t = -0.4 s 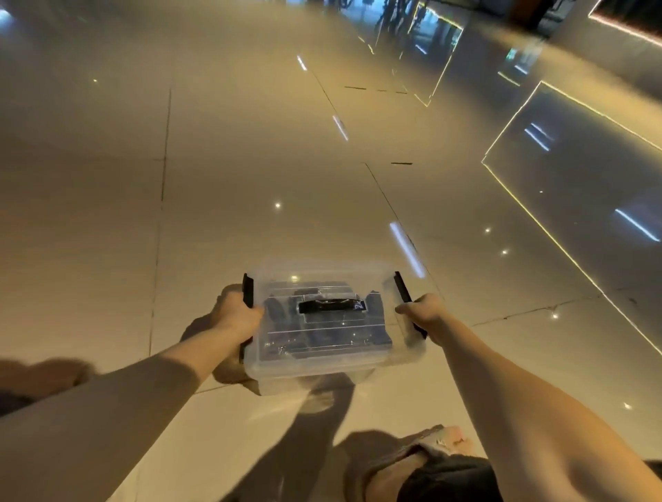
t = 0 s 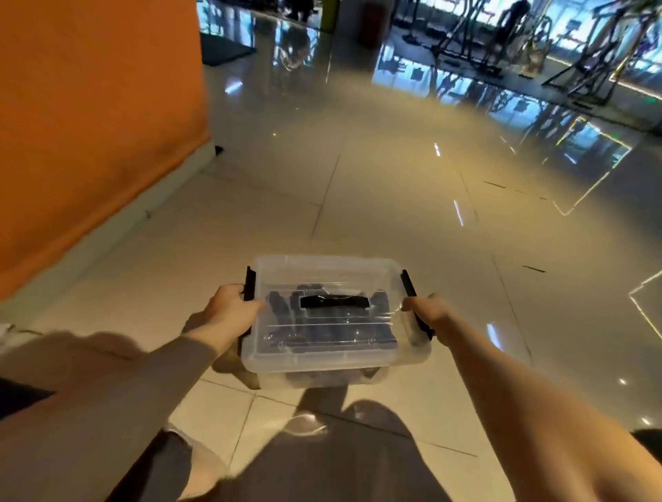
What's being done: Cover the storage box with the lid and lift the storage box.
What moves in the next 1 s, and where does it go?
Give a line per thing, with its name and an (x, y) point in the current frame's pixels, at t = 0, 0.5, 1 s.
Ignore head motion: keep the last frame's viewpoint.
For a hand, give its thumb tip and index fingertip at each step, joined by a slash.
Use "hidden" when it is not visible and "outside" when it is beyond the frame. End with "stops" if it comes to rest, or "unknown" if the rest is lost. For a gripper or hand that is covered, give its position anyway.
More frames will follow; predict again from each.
clear plastic storage box with lid and black handle: (335, 318) (187, 273) (128, 267)
left hand: (265, 299)/(263, 297) (103, 275)/(89, 279) (56, 301)/(46, 297)
right hand: (404, 308)/(417, 306) (257, 228)/(265, 228) (186, 223)/(182, 220)

